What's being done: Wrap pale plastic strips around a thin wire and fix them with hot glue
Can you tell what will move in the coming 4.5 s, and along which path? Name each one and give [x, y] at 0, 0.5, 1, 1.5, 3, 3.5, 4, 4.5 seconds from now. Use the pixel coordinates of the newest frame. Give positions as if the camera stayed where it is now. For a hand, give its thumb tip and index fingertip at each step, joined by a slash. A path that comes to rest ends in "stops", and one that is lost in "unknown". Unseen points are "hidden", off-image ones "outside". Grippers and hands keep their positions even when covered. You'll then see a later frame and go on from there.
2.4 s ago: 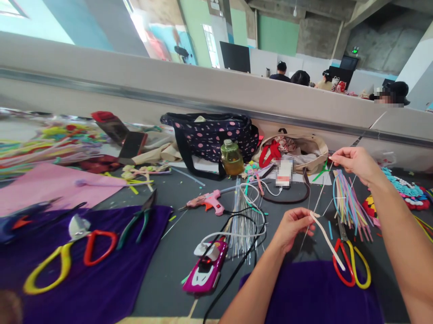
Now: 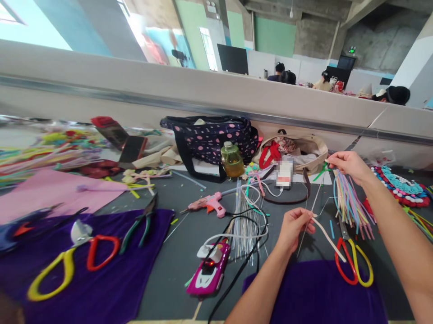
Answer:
pale pink plastic strip: [327, 237] [326, 236] [327, 237] [328, 240] [329, 212] [331, 213] [334, 224] [335, 224]
right hand: [327, 159]/[327, 163] [326, 160]/[327, 164] [326, 161]/[329, 164] [325, 161]/[327, 164] [321, 210]/[321, 210] [315, 211]/[317, 211] [319, 215]/[320, 217] [322, 214]/[323, 216]

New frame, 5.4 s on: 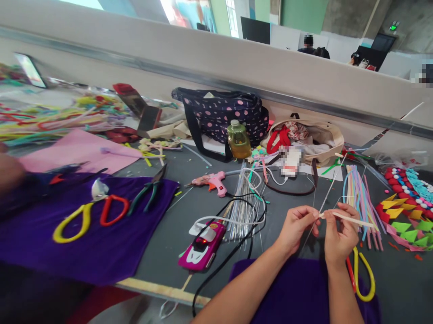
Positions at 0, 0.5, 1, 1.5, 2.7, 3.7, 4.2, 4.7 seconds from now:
pale pink plastic strip: [346, 218] [348, 214] [338, 205] [339, 203] [312, 193] [308, 205] [306, 205] [317, 221]
thin silver wire: [319, 213] [322, 214] [314, 211] [321, 214] [314, 205] [308, 204] [306, 204] [316, 210]
left hand: [319, 213]/[320, 219] [322, 216]/[323, 223] [315, 211]/[316, 217] [320, 216]/[321, 224] [314, 211]/[317, 215] [305, 206]/[309, 209] [306, 205]/[311, 208] [316, 210]/[318, 218]
right hand: [330, 212]/[329, 214] [330, 209]/[330, 212] [326, 210]/[326, 207] [325, 210]/[324, 212] [319, 208]/[317, 200] [303, 210]/[300, 209] [320, 215]/[319, 211] [318, 211]/[317, 214]

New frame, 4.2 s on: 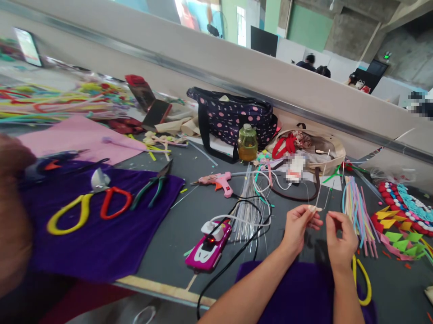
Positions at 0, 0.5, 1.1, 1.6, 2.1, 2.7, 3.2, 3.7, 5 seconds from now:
pale pink plastic strip: [315, 209] [324, 224] [314, 239] [315, 236] [324, 220] [320, 216] [319, 213] [316, 211] [320, 216]
thin silver wire: [315, 208] [323, 214] [325, 217] [326, 220] [325, 218] [320, 214] [319, 210] [316, 209] [321, 213]
left hand: [316, 208]/[318, 212] [325, 214]/[325, 221] [329, 219]/[323, 225] [329, 224]/[325, 228] [328, 218]/[324, 219] [322, 214]/[319, 213] [321, 211]/[317, 211] [319, 211]/[314, 211] [323, 215]/[319, 215]
right hand: [327, 219]/[327, 215] [325, 215]/[323, 218] [326, 217]/[325, 221] [326, 218]/[326, 224] [331, 215]/[325, 217] [320, 220]/[318, 219] [318, 220]/[317, 220] [313, 219]/[311, 222] [322, 217]/[321, 215]

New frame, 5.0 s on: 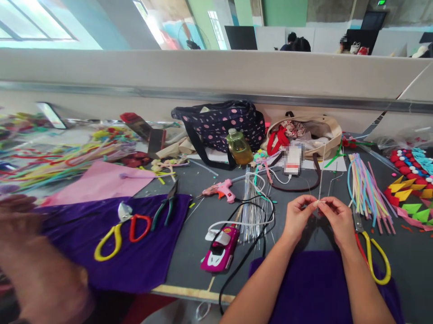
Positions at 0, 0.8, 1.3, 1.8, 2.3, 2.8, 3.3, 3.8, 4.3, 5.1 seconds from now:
pale pink plastic strip: [317, 203] [321, 205] [320, 204] [314, 190] [311, 189] [306, 190] [303, 201] [301, 203] [308, 198] [316, 194]
right hand: [319, 204]/[319, 202] [324, 204]/[323, 206] [321, 206]/[322, 207] [320, 204]/[320, 206] [320, 206]/[319, 208] [320, 209]/[316, 209] [325, 206]/[324, 208] [322, 204]/[323, 206] [326, 205]/[325, 207] [318, 214]/[312, 211]

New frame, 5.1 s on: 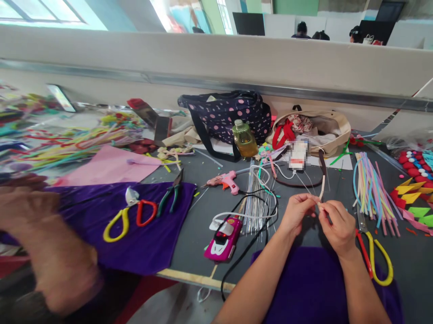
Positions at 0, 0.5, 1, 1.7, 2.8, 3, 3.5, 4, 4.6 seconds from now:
pale pink plastic strip: [322, 191] [314, 187] [314, 187] [310, 185] [308, 194] [309, 195] [308, 196] [310, 199] [322, 199]
thin silver wire: [318, 203] [322, 200] [324, 199] [319, 200] [327, 198] [329, 198] [327, 201] [327, 201] [323, 199]
left hand: [320, 201]/[320, 202] [319, 197]/[321, 200] [321, 200]/[321, 201] [317, 194]/[315, 192] [318, 195]/[318, 197] [319, 195]/[318, 198] [320, 197]/[317, 198] [320, 202]/[315, 205] [320, 196]/[320, 201]
right hand: [323, 211]/[317, 208] [324, 202]/[322, 204] [325, 202]/[325, 203] [323, 208]/[321, 208] [328, 200]/[329, 202] [329, 200]/[330, 201] [329, 204]/[329, 206] [327, 204]/[327, 207] [328, 208]/[325, 207]

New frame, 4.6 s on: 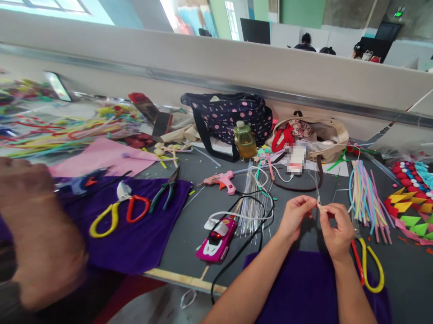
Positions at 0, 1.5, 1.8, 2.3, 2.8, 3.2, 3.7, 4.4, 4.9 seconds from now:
pale pink plastic strip: [319, 203] [318, 193] [314, 193] [306, 194] [308, 197] [309, 198] [315, 198] [324, 195] [320, 191]
left hand: [317, 201]/[316, 205] [310, 196]/[312, 194] [311, 198]/[314, 191] [314, 199]/[311, 201] [314, 201]/[312, 202] [314, 201]/[315, 203] [315, 199]/[312, 204] [316, 202]/[315, 205] [317, 203]/[317, 206]

